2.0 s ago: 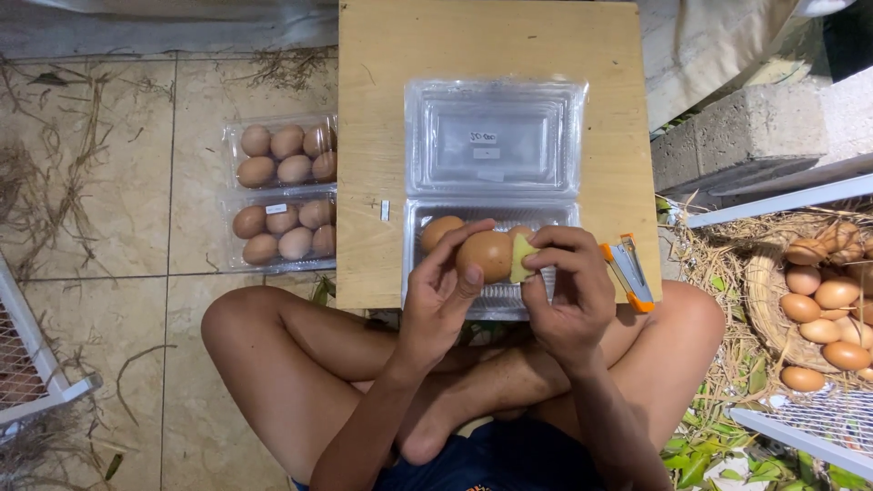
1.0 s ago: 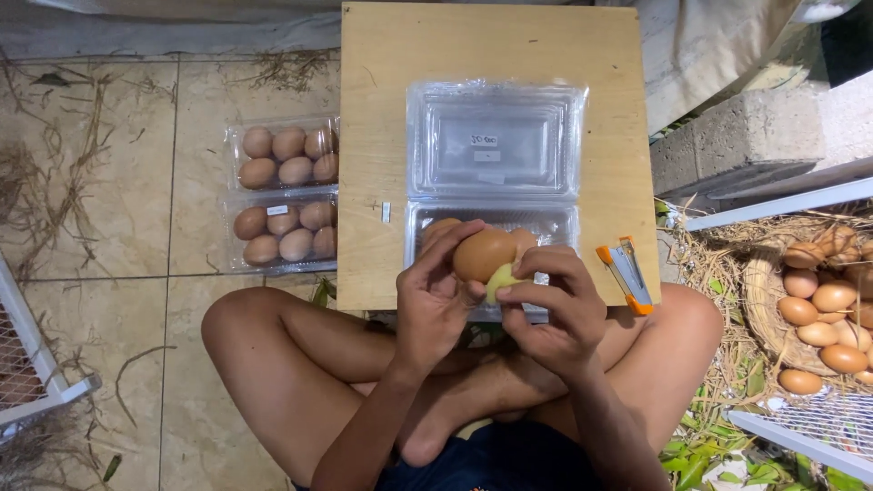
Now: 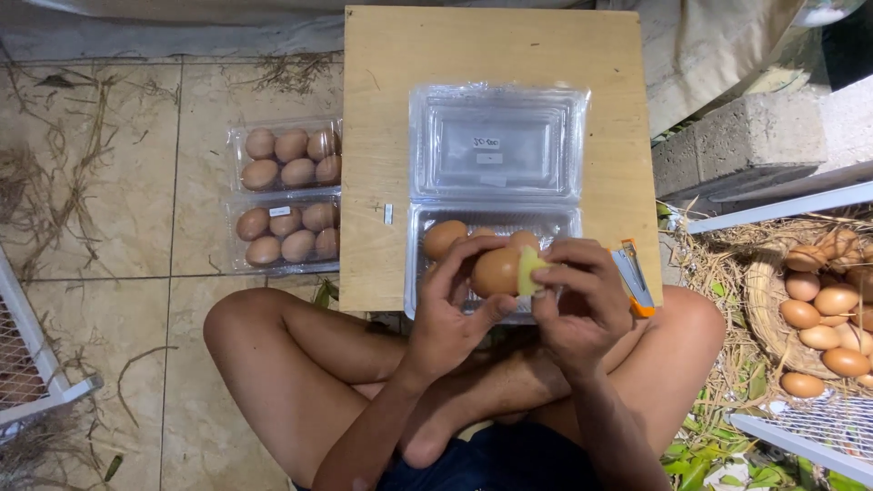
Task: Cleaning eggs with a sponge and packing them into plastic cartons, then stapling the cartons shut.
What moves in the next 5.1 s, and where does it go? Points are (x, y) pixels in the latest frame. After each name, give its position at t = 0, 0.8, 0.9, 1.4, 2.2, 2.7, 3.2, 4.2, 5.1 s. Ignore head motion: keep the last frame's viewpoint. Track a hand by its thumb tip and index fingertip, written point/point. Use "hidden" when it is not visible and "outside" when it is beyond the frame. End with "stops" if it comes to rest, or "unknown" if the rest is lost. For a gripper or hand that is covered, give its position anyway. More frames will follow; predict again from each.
yellow sponge: (529, 270) (514, 283) (519, 268) (508, 282) (530, 293) (528, 302) (613, 329) (846, 337) (835, 332)
brown egg: (499, 273) (481, 264) (481, 264) (485, 258) (501, 296) (495, 291) (504, 284) stops
left hand: (522, 303)/(503, 240) (496, 297)/(462, 236) (503, 287)/(459, 237) (495, 281)/(462, 226) (516, 316)/(504, 258) (500, 299)/(492, 283) (503, 294)/(498, 278) (850, 321)/(844, 300) (841, 320)/(837, 284)
right hand: (538, 274)/(536, 275) (514, 292)/(519, 291) (523, 271)/(526, 273) (508, 291)/(517, 288) (514, 321)/(498, 268) (508, 303)/(486, 273) (588, 314)/(573, 296) (835, 313)/outside (831, 306)/outside

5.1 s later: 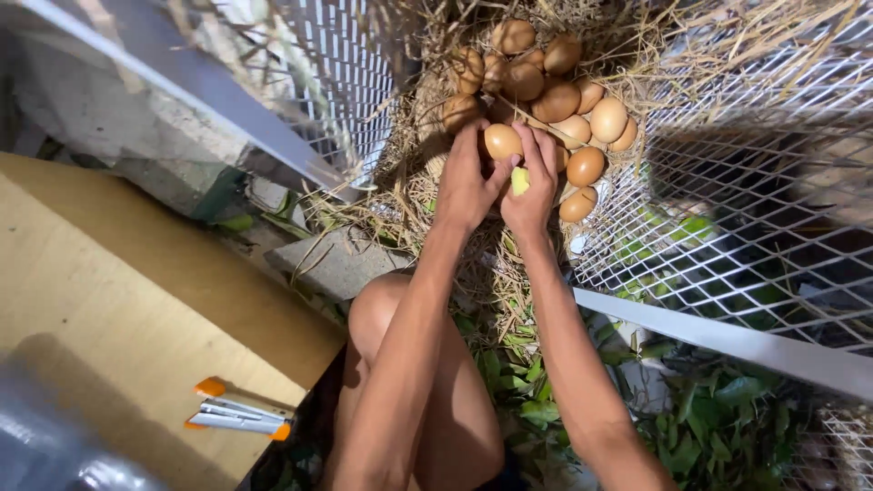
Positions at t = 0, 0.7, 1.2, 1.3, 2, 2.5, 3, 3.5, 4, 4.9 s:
yellow sponge: (520, 180) (407, 411) outside outside outside outside outside outside outside outside
brown egg: (502, 140) (333, 400) outside outside outside outside outside outside outside outside
left hand: (519, 157)/(491, 123) (331, 407)/(321, 366) outside outside outside outside outside outside outside outside
right hand: (500, 154)/(518, 121) (398, 457)/(401, 363) outside outside outside outside outside outside outside outside

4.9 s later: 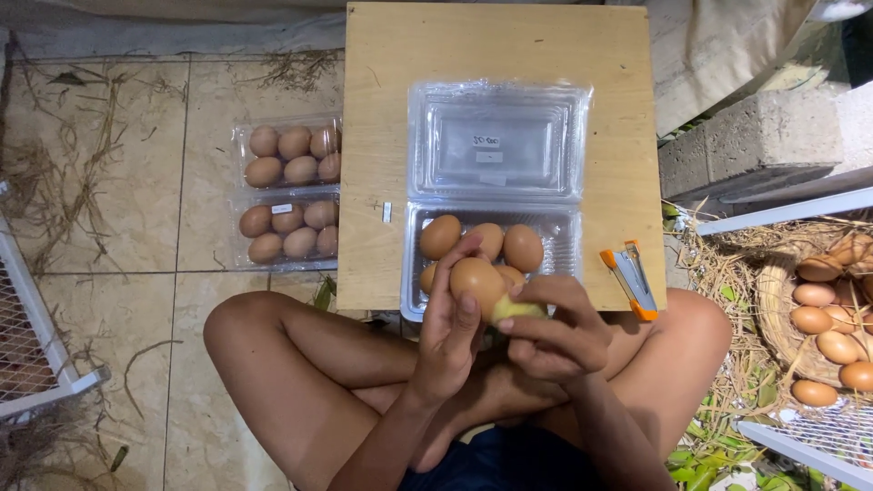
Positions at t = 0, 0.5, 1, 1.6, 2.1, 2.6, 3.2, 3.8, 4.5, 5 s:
yellow sponge: (516, 310) (511, 319) (530, 282) (519, 275) (517, 326) (523, 304) (503, 305) (508, 312) (501, 294) (500, 309)
brown egg: (477, 285) (503, 286) (493, 294) (498, 297) (500, 292) (495, 290) (474, 288) (486, 286) (471, 286) (474, 281)
left hand: (461, 297)/(466, 239) (501, 310)/(488, 253) (487, 305)/(493, 259) (482, 300)/(498, 239) (497, 304)/(502, 249) (501, 310)/(496, 259) (493, 322)/(462, 259) (495, 314)/(479, 255) (482, 324)/(462, 254) (484, 309)/(456, 256)
right hand: (515, 318)/(502, 327) (514, 333)/(496, 338) (548, 288)/(530, 285) (535, 278)/(523, 262) (530, 336)/(509, 335) (529, 320)/(514, 321) (504, 314)/(509, 307) (505, 325)/(511, 316) (499, 306)/(512, 299) (504, 317)/(507, 314)

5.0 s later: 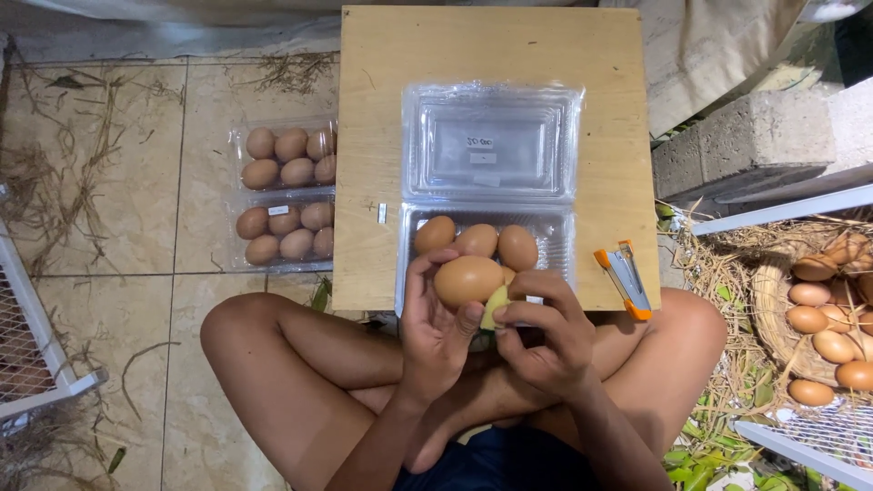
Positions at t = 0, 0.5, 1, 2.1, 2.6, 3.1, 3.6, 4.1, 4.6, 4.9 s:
yellow sponge: (494, 308) (514, 283) (510, 274) (511, 298) (510, 310) (503, 291) (517, 286) (512, 329) (512, 294) (512, 284)
brown egg: (468, 281) (482, 287) (476, 283) (486, 283) (487, 289) (465, 286) (479, 300) (495, 298) (481, 299) (482, 296)
left hand: (478, 308)/(450, 256) (488, 308)/(477, 258) (493, 303)/(481, 247) (501, 305)/(484, 251) (490, 317)/(475, 267) (481, 312)/(443, 272) (494, 339)/(462, 279) (492, 323)/(498, 267) (483, 331)/(479, 273) (490, 334)/(484, 274)
right hand: (498, 316)/(501, 313) (520, 297)/(519, 281) (515, 282)/(516, 276) (520, 309)/(517, 299) (516, 319)/(518, 312) (513, 299)/(512, 286) (529, 296)/(522, 281) (527, 351)/(514, 333) (520, 305)/(515, 291) (521, 297)/(518, 284)

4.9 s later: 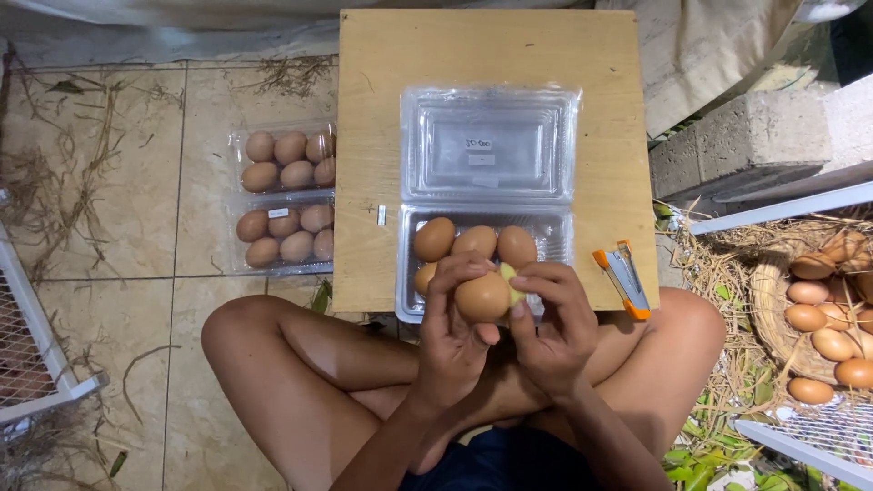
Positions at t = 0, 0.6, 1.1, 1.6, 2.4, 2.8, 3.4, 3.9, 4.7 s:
yellow sponge: (511, 284) (513, 284) (521, 283) (513, 301) (507, 308) (511, 288) (503, 295) (509, 277) (513, 277)
brown egg: (482, 296) (485, 304) (486, 290) (490, 302) (480, 282) (474, 281) (483, 276) (482, 286) (478, 281)
left hand: (490, 333)/(484, 274) (498, 342)/(474, 281) (509, 312)/(485, 264) (503, 320)/(499, 284) (493, 313)/(472, 250) (495, 307)/(456, 252) (485, 300)/(469, 247) (495, 308)/(478, 258) (492, 303)/(459, 249)
right hand: (521, 297)/(518, 284) (526, 300)/(525, 288) (532, 293)/(530, 273) (528, 317)/(526, 304) (508, 316)/(517, 299) (517, 300)/(521, 285) (503, 304)/(512, 301) (521, 287)/(515, 272) (525, 291)/(524, 274)

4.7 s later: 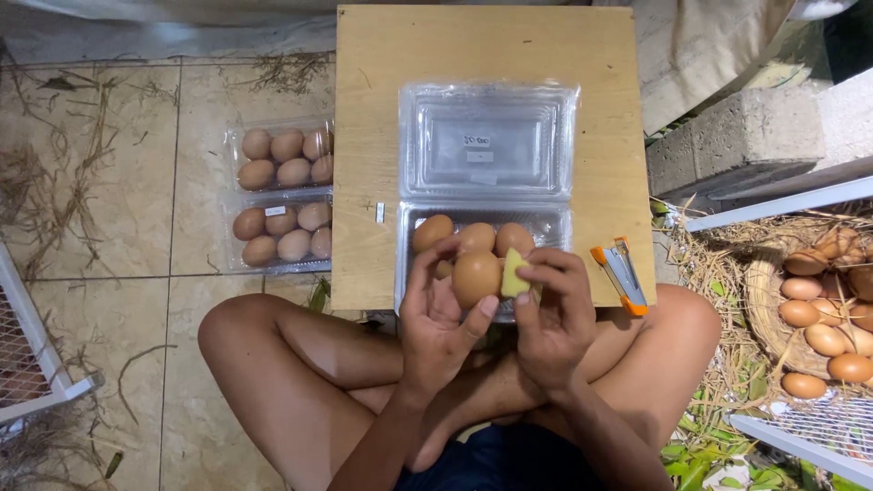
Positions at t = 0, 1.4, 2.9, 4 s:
yellow sponge: (513, 274) (499, 287) (523, 287) (503, 296)
left hand: (492, 299)/(459, 246) (471, 286)/(467, 245) (501, 322)/(466, 270) (484, 301)/(452, 264)
right hand: (525, 288)/(524, 270) (502, 299)/(501, 287) (523, 298)/(529, 281) (499, 306)/(507, 296)

